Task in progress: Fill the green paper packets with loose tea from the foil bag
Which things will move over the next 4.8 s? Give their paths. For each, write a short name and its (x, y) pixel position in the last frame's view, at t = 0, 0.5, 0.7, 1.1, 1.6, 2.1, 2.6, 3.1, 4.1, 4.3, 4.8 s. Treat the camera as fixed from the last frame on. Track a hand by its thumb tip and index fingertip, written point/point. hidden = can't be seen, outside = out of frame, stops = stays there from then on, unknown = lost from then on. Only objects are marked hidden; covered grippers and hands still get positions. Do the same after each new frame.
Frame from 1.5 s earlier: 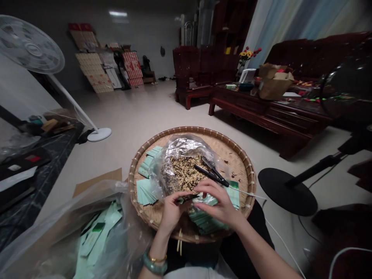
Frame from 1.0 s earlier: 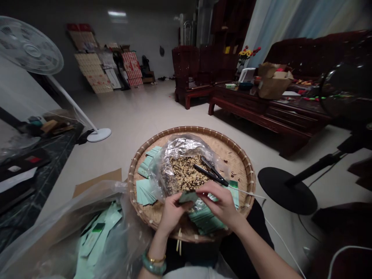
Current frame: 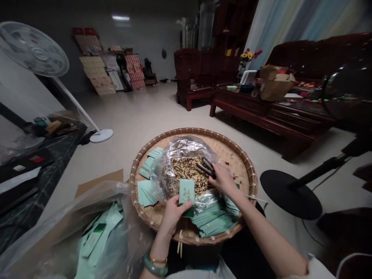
green paper tea packet: (187, 196) (190, 200) (190, 200) (192, 195) (191, 192) (187, 190) (189, 192) (187, 189) (193, 192) (119, 209) (113, 242)
black handheld heat sealer: (209, 170) (200, 185) (199, 185) (200, 182) (201, 179) (211, 177) (202, 179) (209, 176) (210, 172) (211, 174) (216, 176)
left hand: (194, 203)/(191, 197) (199, 205)/(196, 200) (198, 205)/(196, 200) (195, 203)/(193, 204) (186, 197)/(186, 207) (182, 195)/(183, 203) (184, 197)/(185, 204) (182, 196)/(182, 203) (185, 200)/(185, 206) (158, 199)/(156, 194) (177, 196)/(176, 192)
right hand: (211, 176)/(210, 164) (205, 191)/(198, 182) (202, 189)/(197, 184) (204, 185)/(200, 179) (204, 183)/(200, 178) (209, 179)/(205, 175) (204, 183)/(201, 178) (207, 178)/(204, 173) (203, 170)/(203, 176) (215, 172)/(213, 178) (233, 201)/(228, 195)

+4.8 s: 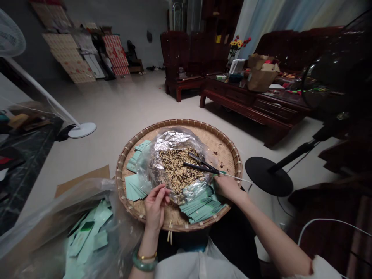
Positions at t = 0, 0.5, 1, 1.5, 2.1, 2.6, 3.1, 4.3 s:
green paper tea packet: hidden hidden (216, 184) (216, 184) (189, 189) (185, 191) (183, 193) (180, 199)
left hand: (164, 190)/(164, 185) (165, 190)/(165, 185) (168, 190)/(168, 186) (181, 197)/(179, 183) (183, 200)/(191, 193) (180, 195)/(182, 191) (171, 193)/(175, 186) (173, 207)/(178, 190)
right hand: (220, 188)/(216, 183) (219, 189)/(214, 187) (218, 189)/(214, 185) (219, 182)/(216, 181) (194, 185)/(193, 187) (194, 185)/(193, 188) (184, 196)/(183, 195) (184, 195)/(177, 199)

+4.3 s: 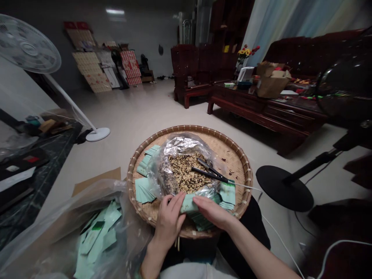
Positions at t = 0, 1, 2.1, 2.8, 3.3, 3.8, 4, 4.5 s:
green paper tea packet: (189, 203) (177, 203) (178, 193) (185, 179) (185, 180) (183, 181) (178, 182) (177, 183)
left hand: (182, 211)/(187, 194) (179, 207)/(175, 193) (180, 196)/(175, 183) (187, 181)/(182, 170) (188, 182)/(182, 170) (186, 182)/(178, 170) (182, 182)/(174, 172) (180, 183)/(174, 174)
right hand: (193, 198)/(186, 202) (198, 189)/(191, 175) (192, 180)/(187, 176) (194, 173)/(188, 172) (193, 174)/(184, 170) (195, 166)/(189, 167) (195, 176)/(191, 177) (191, 175)/(187, 175)

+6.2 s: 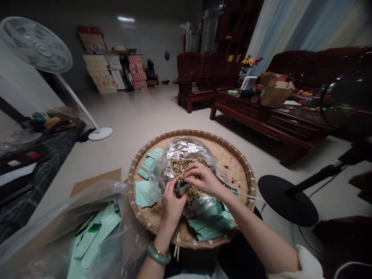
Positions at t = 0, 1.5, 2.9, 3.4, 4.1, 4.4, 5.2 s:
black handheld heat sealer: (221, 181) (221, 181) (221, 181) (221, 181) (214, 173) (211, 183) (200, 187)
green paper tea packet: (181, 188) (193, 190) (188, 207) (190, 206) (186, 199) (189, 198) (191, 203)
left hand: (186, 188)/(180, 177) (187, 195)/(187, 195) (186, 193)/(185, 193) (200, 206)/(196, 202) (195, 201)/(192, 197) (197, 201)/(193, 196) (200, 205)/(197, 200)
right hand: (184, 180)/(183, 180) (195, 184)/(197, 191) (191, 191)/(195, 196) (191, 191)/(191, 195) (211, 178)/(209, 170) (208, 183)/(203, 179) (200, 189)/(199, 192)

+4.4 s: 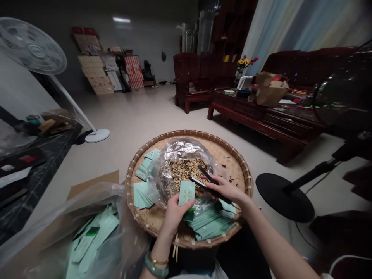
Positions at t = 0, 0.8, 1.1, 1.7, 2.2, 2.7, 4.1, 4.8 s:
black handheld heat sealer: (208, 182) (197, 187) (197, 186) (196, 184) (195, 185) (202, 173) (212, 176) (212, 176)
green paper tea packet: (187, 198) (189, 202) (189, 205) (186, 198) (186, 202) (180, 196) (102, 213) hidden
left hand: (195, 200)/(192, 196) (198, 204)/(195, 200) (187, 193)/(193, 201) (184, 191)/(185, 195) (184, 191)/(186, 193) (178, 187)/(180, 188) (115, 207)/(128, 197) (192, 201)/(190, 196)
right hand: (206, 182)/(201, 178) (197, 188)/(197, 192) (196, 187)/(196, 192) (196, 186)/(196, 191) (194, 187)/(194, 190) (199, 177)/(201, 174) (228, 202)/(225, 194) (231, 198)/(230, 198)

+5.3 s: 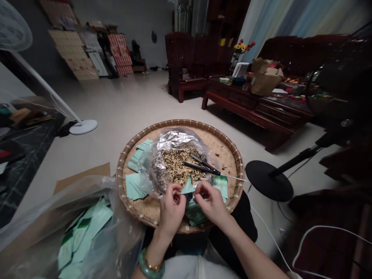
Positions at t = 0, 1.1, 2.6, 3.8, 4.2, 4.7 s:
green paper tea packet: (188, 191) (186, 191) (172, 189) (167, 187) (175, 178) (176, 177)
left hand: (184, 195)/(183, 190) (183, 188)/(185, 176) (172, 195)/(169, 183) (170, 192)/(163, 181) (175, 184)/(171, 171) (177, 182)/(172, 169)
right hand: (196, 194)/(196, 196) (189, 195)/(192, 199) (189, 174)/(184, 170) (184, 172)/(182, 168) (187, 171)/(182, 168) (187, 169)/(174, 170)

